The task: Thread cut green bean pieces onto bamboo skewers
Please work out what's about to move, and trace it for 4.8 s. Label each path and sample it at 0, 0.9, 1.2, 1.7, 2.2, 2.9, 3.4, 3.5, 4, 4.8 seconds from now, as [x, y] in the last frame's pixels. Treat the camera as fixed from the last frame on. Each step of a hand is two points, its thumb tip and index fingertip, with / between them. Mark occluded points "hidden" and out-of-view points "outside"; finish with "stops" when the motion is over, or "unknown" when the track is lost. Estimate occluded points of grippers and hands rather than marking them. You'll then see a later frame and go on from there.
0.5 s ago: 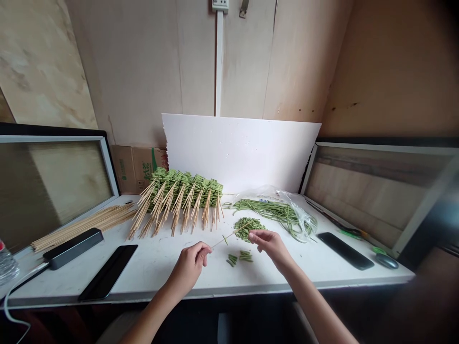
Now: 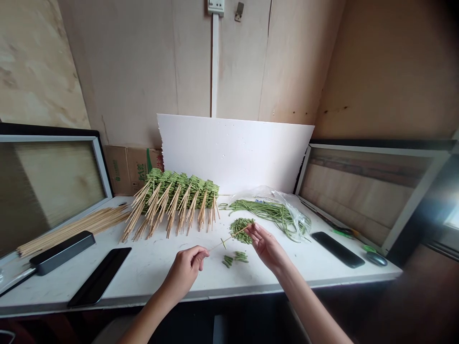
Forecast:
cut green bean piece: [252, 225] [252, 229] [251, 230] [241, 235] [256, 229] [254, 225] [253, 226] [253, 226] [252, 227] [250, 230]
right hand: [256, 225]/[252, 224] [253, 228]/[252, 227] [250, 230]/[249, 229] [243, 236]/[240, 233] [260, 226]/[260, 225] [258, 227]/[256, 223] [257, 227]/[256, 224] [257, 227]/[256, 224] [256, 228]/[255, 227] [253, 232]/[252, 230]

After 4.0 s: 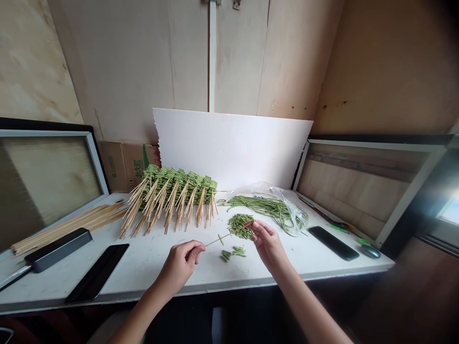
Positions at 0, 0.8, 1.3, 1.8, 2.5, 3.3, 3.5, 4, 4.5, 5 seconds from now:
bamboo skewer: [221, 238] [220, 240] [221, 242] [219, 242] [213, 233] [221, 236] [221, 236] stops
cut green bean piece: [250, 223] [247, 226] [233, 231] [227, 237] [215, 234] [221, 239] stops
cut green bean piece: hidden hidden hidden hidden [236, 251] [249, 222] [250, 223] [249, 224] stops
right hand: [253, 223]/[253, 222] [250, 227]/[250, 225] [236, 236]/[235, 238] [229, 242]/[227, 237] [236, 251]/[235, 253] [254, 221]/[251, 220] [253, 222]/[249, 221] [252, 222]/[248, 223] [251, 223]/[248, 223] [248, 226]/[246, 225]

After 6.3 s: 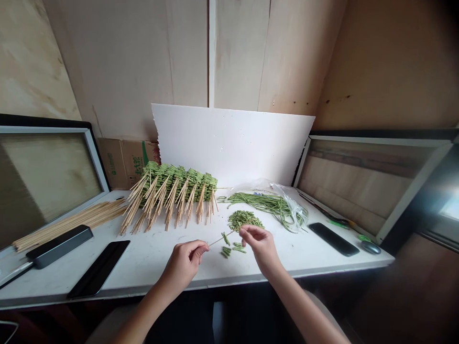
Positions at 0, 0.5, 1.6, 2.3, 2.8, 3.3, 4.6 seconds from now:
cut green bean piece: [241, 230] [234, 231] [253, 214] [252, 215] [252, 216] [252, 221] [230, 238]
right hand: [242, 228]/[241, 228] [235, 233]/[235, 232] [255, 218]/[251, 217] [254, 218]/[250, 219] [255, 218]/[251, 219] [254, 219]/[251, 220] [231, 237]/[230, 240]

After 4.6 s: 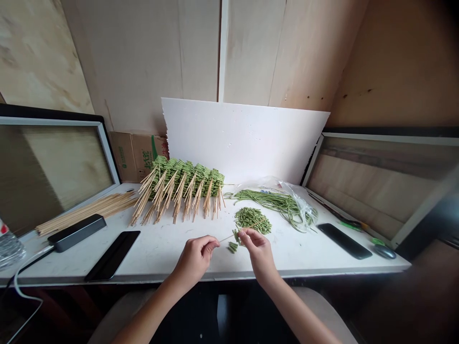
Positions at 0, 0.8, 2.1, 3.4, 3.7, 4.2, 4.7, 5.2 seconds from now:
bamboo skewer: [229, 238] [225, 226] [228, 228] [226, 231] [228, 233] [228, 232] [223, 228] [224, 225]
cut green bean piece: [235, 237] [225, 227] [226, 227] [225, 229] [228, 230] [228, 229] [222, 226] [222, 224]
cut green bean piece: [237, 236] [226, 226] [228, 227] [226, 229] [230, 230] [230, 229] [223, 226] [224, 224]
cut green bean piece: [239, 234] [228, 225] [230, 227] [228, 229] [232, 231] [232, 229] [226, 226] [226, 224]
cut green bean piece: hidden [244, 242] [259, 218] [251, 224] [242, 228] [235, 230] [228, 226] [228, 224]
cut green bean piece: hidden hidden hidden hidden hidden hidden [245, 242] [255, 223]
left hand: [217, 241]/[219, 250] [209, 234]/[211, 242] [209, 235]/[210, 240] [203, 238]/[209, 241] [205, 239]/[211, 243] [207, 237]/[212, 242] [205, 235]/[207, 239] [204, 233]/[207, 236]
right hand: [240, 233]/[238, 236] [245, 238]/[243, 240] [262, 217]/[257, 217] [256, 221]/[253, 221] [246, 228]/[244, 230] [241, 233]/[238, 232] [249, 238]/[244, 239] [255, 224]/[252, 223]

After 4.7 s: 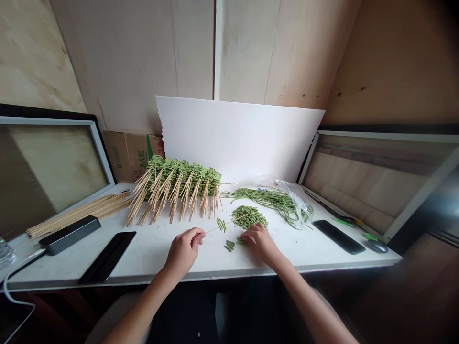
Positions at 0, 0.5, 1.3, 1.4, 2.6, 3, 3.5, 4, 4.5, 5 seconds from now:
bamboo skewer: [219, 226] [221, 224] [225, 227] [224, 227] [224, 229] [227, 234] [219, 224] [220, 224] [223, 225] [225, 227]
cut green bean piece: [219, 225] [219, 223] [222, 226] [222, 226] [222, 227] [228, 231] [218, 222] [219, 223] [221, 223] [223, 225]
cut green bean piece: [220, 225] [221, 223] [225, 226] [224, 226] [224, 227] [229, 230] [220, 222] [220, 223] [223, 223] [225, 225]
cut green bean piece: [222, 225] [223, 223] [227, 226] [226, 226] [226, 227] [232, 230] [221, 222] [222, 223] [225, 223] [226, 225]
cut green bean piece: [224, 225] [225, 223] [228, 226] [229, 226] [228, 227] [233, 230] [224, 221] [224, 222] [227, 223] [228, 225]
cut green bean piece: [242, 240] [252, 221] [255, 217] [255, 217] [252, 219] [235, 229] [225, 220] [226, 221] [229, 222] [230, 224]
cut green bean piece: hidden hidden hidden hidden hidden hidden [240, 240] [242, 232] [256, 215] [255, 217]
left hand: [202, 234]/[204, 238] [201, 232]/[204, 235] [203, 235]/[207, 239] [203, 235]/[207, 239] [202, 236]/[207, 239] [206, 240]/[212, 243] [201, 233]/[203, 236] [201, 233]/[204, 236] stops
right hand: [246, 236]/[241, 238] [251, 222]/[249, 221] [258, 215]/[252, 217] [257, 215]/[252, 217] [253, 218]/[249, 219] [237, 229]/[234, 233] [244, 239]/[242, 240] [244, 234]/[243, 233] [260, 214]/[253, 216] [259, 214]/[251, 219]

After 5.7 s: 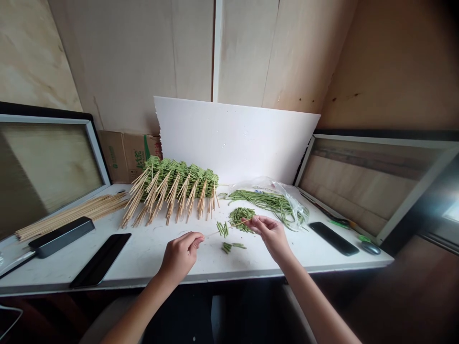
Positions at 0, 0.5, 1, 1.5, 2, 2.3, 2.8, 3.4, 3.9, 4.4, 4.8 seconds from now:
cut green bean piece: [251, 221] [251, 219] [255, 213] [255, 215] [254, 217] [254, 218] [253, 219] [253, 219] [251, 220] [236, 229] [232, 228]
right hand: [254, 219]/[251, 220] [254, 219]/[250, 216] [259, 216]/[254, 214] [257, 216]/[253, 214] [255, 217]/[252, 216] [255, 217]/[252, 217] [254, 219]/[251, 218] [254, 217]/[253, 218] [252, 220]/[250, 222] [240, 229]/[239, 235] [237, 231]/[233, 230]

